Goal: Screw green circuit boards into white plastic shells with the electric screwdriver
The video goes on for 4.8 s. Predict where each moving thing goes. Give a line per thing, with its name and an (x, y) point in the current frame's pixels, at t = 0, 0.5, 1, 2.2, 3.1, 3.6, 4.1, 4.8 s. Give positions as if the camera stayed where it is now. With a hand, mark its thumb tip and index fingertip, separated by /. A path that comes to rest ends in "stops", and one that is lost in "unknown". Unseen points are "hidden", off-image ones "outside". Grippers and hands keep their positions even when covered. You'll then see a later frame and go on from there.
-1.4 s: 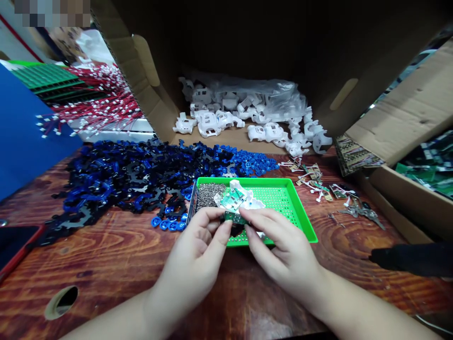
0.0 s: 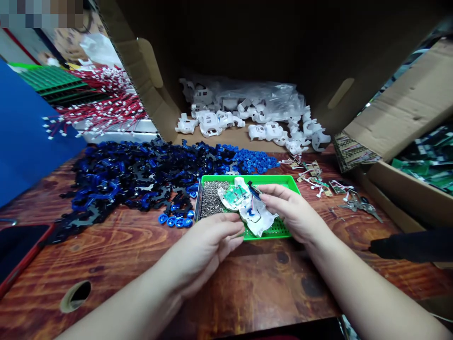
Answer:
small green circuit board on black bracket: (254, 191) (265, 198) (262, 217) (243, 222) (248, 221) (248, 221) (247, 218) (261, 311)
white plastic shell with green circuit board: (247, 207) (240, 205) (260, 220) (243, 205) (249, 205) (249, 206) (245, 206) (266, 304)
left hand: (247, 224)/(250, 216) (255, 222)/(250, 205) (265, 238)/(254, 206) (249, 225)/(235, 191) (251, 222)/(247, 192) (251, 221)/(245, 196) (251, 220)/(244, 194) (287, 330)/(271, 283)
right hand: (261, 197)/(258, 190) (269, 214)/(266, 194) (273, 235)/(268, 204) (269, 249)/(250, 218) (264, 220)/(260, 215) (260, 221)/(258, 213) (265, 223)/(260, 215) outside

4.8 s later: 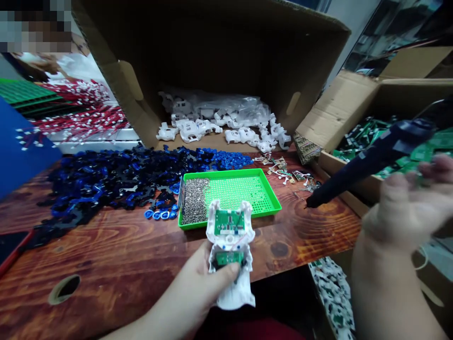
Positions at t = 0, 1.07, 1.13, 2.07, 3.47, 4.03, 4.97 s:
small green circuit board on black bracket: (229, 258) (240, 281) (240, 281) (241, 280) (238, 277) stops
white plastic shell with green circuit board: (231, 248) (241, 272) (241, 272) (240, 270) (238, 268) stops
dark blue electric screwdriver: (372, 161) (298, 142) (298, 143) hidden (298, 164) (291, 152) (293, 157)
left hand: (245, 261)/(238, 242) (255, 277)/(249, 265) (255, 277)/(250, 265) (255, 277)/(249, 259) (250, 279)/(249, 261) (249, 274)/(249, 263) (249, 273)/(248, 260)
right hand: (370, 175)/(438, 149) (274, 158)/(273, 156) (274, 158)/(273, 156) unknown

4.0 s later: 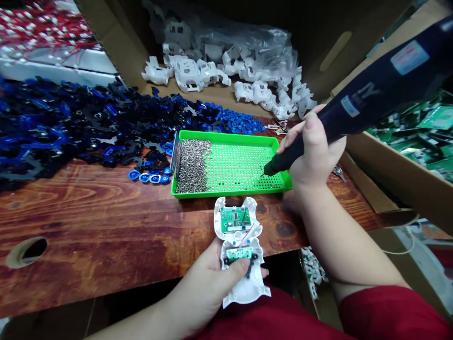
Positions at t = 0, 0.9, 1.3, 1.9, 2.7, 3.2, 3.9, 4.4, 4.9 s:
dark blue electric screwdriver: (362, 102) (368, 110) (364, 145) hidden (373, 95) (354, 98) hidden hidden (399, 129)
left hand: (255, 257)/(252, 243) (255, 257)/(251, 239) (257, 260)/(252, 234) (256, 256)/(251, 230) (255, 255)/(250, 238) (257, 254)/(250, 238) (257, 257)/(250, 231) (256, 255)/(250, 233) (256, 257)/(250, 239)
right hand: (307, 118)/(308, 117) (336, 112)/(331, 114) unknown

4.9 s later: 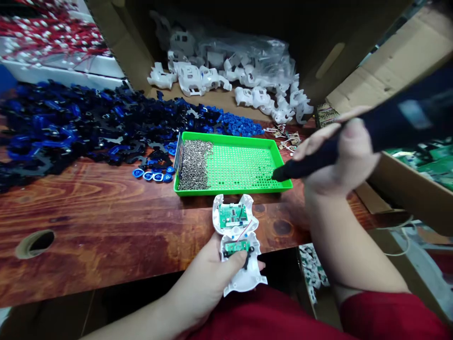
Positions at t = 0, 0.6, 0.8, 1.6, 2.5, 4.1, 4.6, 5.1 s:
dark blue electric screwdriver: (379, 129) (353, 104) (351, 103) (308, 163) (331, 173) (328, 243) (316, 245) (358, 190)
left hand: (254, 250)/(249, 235) (254, 251)/(249, 233) (255, 253)/(247, 230) (258, 258)/(249, 233) (257, 260)/(251, 235) (255, 269)/(255, 232) (256, 260)/(253, 232) (253, 261)/(250, 234)
right hand: (356, 126)/(349, 124) (309, 119)/(306, 120) (306, 121)/(305, 121) unknown

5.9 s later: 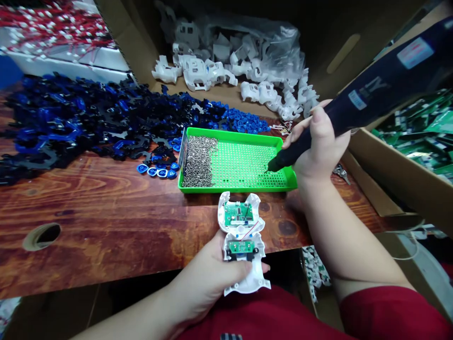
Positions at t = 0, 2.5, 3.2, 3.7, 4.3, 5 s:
small green circuit board on black bracket: (242, 247) (245, 262) (256, 276) (258, 278) hidden hidden
white plastic shell with green circuit board: (242, 238) (247, 251) (261, 264) (262, 266) (262, 264) (262, 260)
dark blue electric screwdriver: (366, 96) (393, 203) (422, 159) stops
left hand: (263, 269)/(256, 232) (260, 275)/(258, 239) (269, 282)/(266, 238) (271, 284)/(259, 226) (260, 287)/(261, 240) (248, 285)/(262, 252)
right hand: (314, 112)/(314, 114) outside/(445, 163) (300, 280)/(285, 271) (298, 276)/(280, 259) (289, 277)/(277, 277) (291, 271)/(287, 271)

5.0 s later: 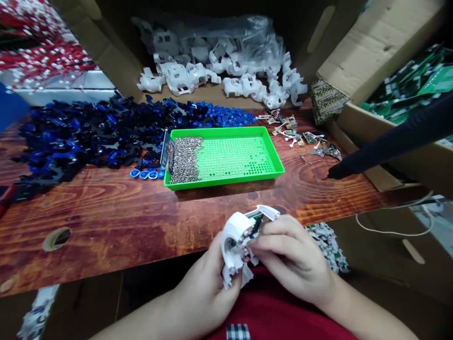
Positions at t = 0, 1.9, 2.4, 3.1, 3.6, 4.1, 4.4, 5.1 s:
white plastic shell: hidden (237, 71) (227, 112) (191, 245) (210, 243) (210, 254) (213, 256) (212, 257)
square green circuit board: hidden hidden outside (256, 216) (266, 213) (217, 236) stops
left hand: (235, 267)/(244, 235) (235, 80)/(232, 74) unknown

